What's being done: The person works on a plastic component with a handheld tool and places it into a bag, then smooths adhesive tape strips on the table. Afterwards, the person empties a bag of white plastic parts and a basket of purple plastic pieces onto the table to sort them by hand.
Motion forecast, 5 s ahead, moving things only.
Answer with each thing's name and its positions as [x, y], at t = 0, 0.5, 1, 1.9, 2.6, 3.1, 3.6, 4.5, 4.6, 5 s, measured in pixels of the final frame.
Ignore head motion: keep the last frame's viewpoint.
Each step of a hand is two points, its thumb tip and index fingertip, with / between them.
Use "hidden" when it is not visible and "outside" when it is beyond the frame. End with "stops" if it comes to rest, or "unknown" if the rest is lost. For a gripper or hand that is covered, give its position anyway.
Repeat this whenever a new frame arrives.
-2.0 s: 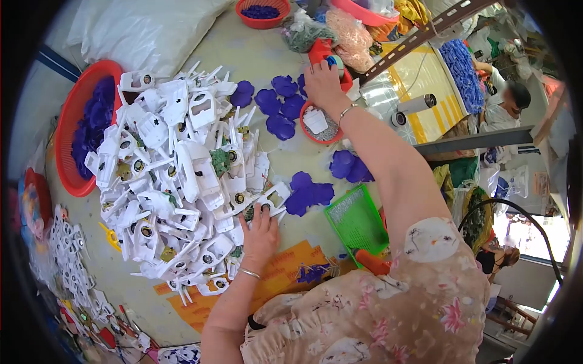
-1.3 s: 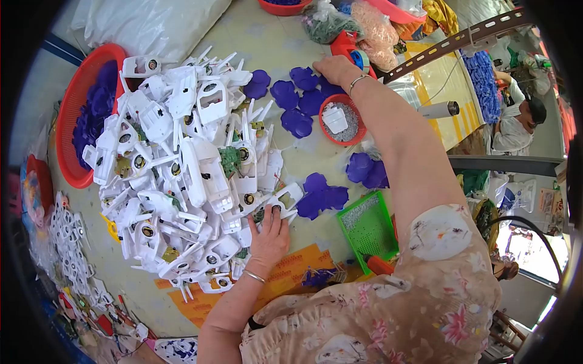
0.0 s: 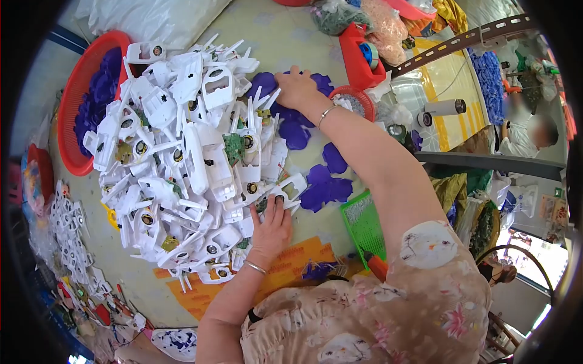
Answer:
small bunch of purple petals: [293, 120] [312, 160] [317, 152] [317, 152] [317, 152] [321, 172] [337, 173] stops
purple petal: [261, 86] [261, 86] [260, 89] [304, 94] [305, 139] hidden hidden hidden hidden hidden
purple petal: [322, 85] [322, 85] [322, 85] [308, 93] [307, 143] hidden hidden hidden hidden hidden
right hand: [274, 95]/[277, 81] [314, 151]/[306, 143] [274, 95]/[267, 77] [305, 107]/[301, 91] [315, 155]/[309, 129] [321, 177]/[317, 156] [306, 136]/[310, 130] [298, 47]/[300, 40] [309, 30]/[309, 22] [300, 14]/[295, 8]

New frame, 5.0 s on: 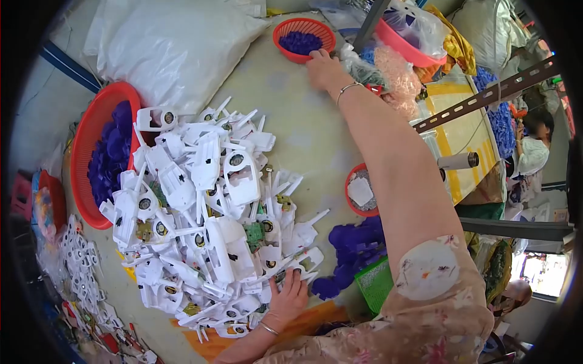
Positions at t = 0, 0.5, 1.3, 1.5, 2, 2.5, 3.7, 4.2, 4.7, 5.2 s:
small red mesh basket: [303, 40] [310, 41] [329, 201] [330, 277] [311, 328] [307, 312] [330, 327] [334, 323] [342, 272] [315, 118]
bunch of small purple plastic pieces: [301, 43] [307, 46] [323, 213] [325, 278] [307, 314] [302, 296] [324, 324] [328, 317] stops
left hand: [303, 291]/[300, 282] [303, 292]/[300, 283] [302, 295]/[301, 286] [301, 313]/[300, 303] [286, 326]/[288, 323] [281, 323]/[280, 315] [302, 333]/[298, 322] [292, 331]/[289, 323] [298, 325]/[298, 317] [297, 322]/[297, 314]
right hand: [315, 76]/[309, 69] [309, 76]/[306, 69] [337, 242]/[325, 236] [356, 321]/[342, 324] [351, 342]/[336, 344] [343, 338]/[328, 333] [346, 340]/[326, 332] [350, 337]/[333, 328] [368, 276]/[357, 266] [334, 146]/[335, 145]

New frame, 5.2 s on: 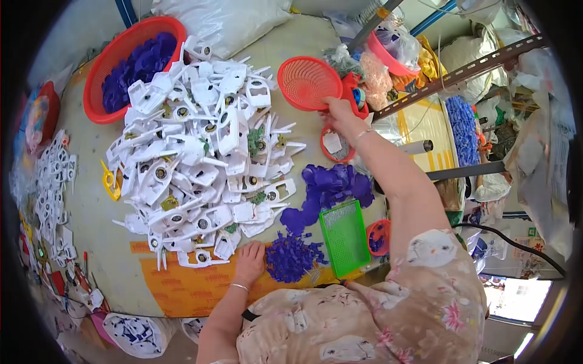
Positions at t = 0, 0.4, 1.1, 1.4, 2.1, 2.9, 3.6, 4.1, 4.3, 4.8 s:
small red mesh basket: [310, 83] [304, 69] stops
large red mesh basket: [135, 68] [135, 68] [135, 68] [135, 68] [135, 68] [135, 70] [78, 65] [169, 32] [255, 41] [339, 70]
heap of purple petals: [138, 70] [138, 70] [138, 70] [138, 70] [138, 70] [138, 73] [81, 65] [172, 30] [259, 43] [337, 72]
left hand: [261, 256]/[263, 245] [261, 256]/[263, 245] [231, 282]/[234, 272] [188, 293]/[188, 288] [113, 191]/[113, 186] [110, 109]/[116, 112] [74, 119]/[71, 113] [103, 102]/[102, 99] [188, 86]/[185, 83] [294, 95]/[289, 87]
right hand: [321, 98]/[320, 100] [298, 93]/[301, 95] [125, 300]/[121, 286] [194, 303]/[195, 292] [286, 305]/[288, 298] [270, 280]/[272, 276] [266, 269]/[268, 264] [274, 271]/[276, 266] [284, 276]/[286, 271] [311, 284]/[311, 278]

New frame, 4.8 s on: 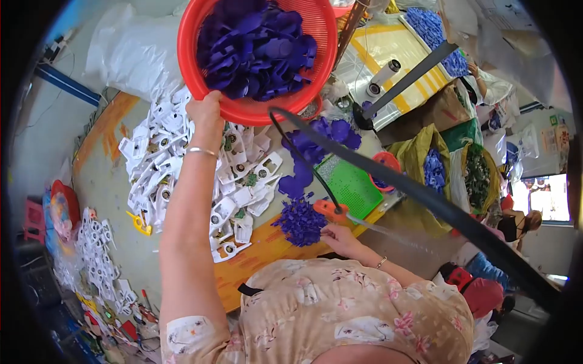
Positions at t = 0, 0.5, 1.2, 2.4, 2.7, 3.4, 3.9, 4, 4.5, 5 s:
large red mesh basket: [258, 47] [272, 44] [284, 37] [262, 30] [226, 30] [179, 38] [213, 59] [213, 55] [211, 41] [211, 41]
heap of purple petals: [255, 50] [262, 48] [282, 70] [283, 115] stops
left hand: [220, 91]/[214, 87] [213, 74]/[211, 66] [214, 52]/[214, 41] [181, 57]/[175, 36] [144, 60]/[140, 51] [163, 60]/[159, 64] [192, 58]/[193, 62] [197, 59]/[195, 63] [250, 183]/[252, 178] [256, 214]/[258, 210]
right hand: [321, 238]/[321, 233] [336, 231]/[334, 226] [332, 217]/[332, 223] [330, 221]/[327, 219] [334, 220]/[332, 220] [338, 221]/[336, 220] [339, 220]/[340, 221] [338, 220]/[339, 220] [389, 185]/[390, 190] [396, 173]/[400, 164]

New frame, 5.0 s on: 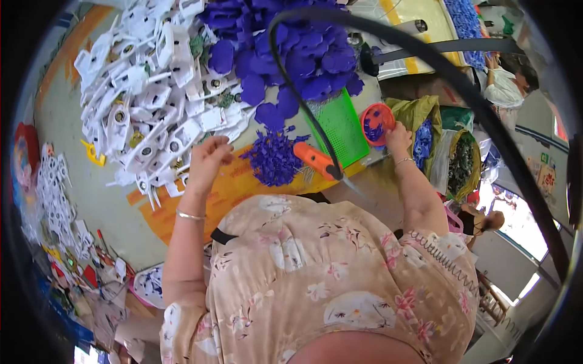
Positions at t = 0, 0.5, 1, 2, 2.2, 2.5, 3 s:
small red mesh basket: outside outside outside outside outside outside [246, 291]
little red bowl with purple bits: [377, 124] [381, 121] [377, 108] [359, 103] [356, 105] [367, 100] [393, 177]
left hand: [226, 147]/[229, 141] [227, 144]/[229, 137] [211, 35]/[213, 32] outside outside [193, 26]/[201, 35] [183, 207]/[179, 199]
right hand: [389, 130]/[396, 122] [392, 116]/[395, 119] [384, 122]/[380, 116] [366, 121]/[363, 112] [365, 122]/[359, 110] [371, 117]/[367, 108] [387, 193]/[387, 184]

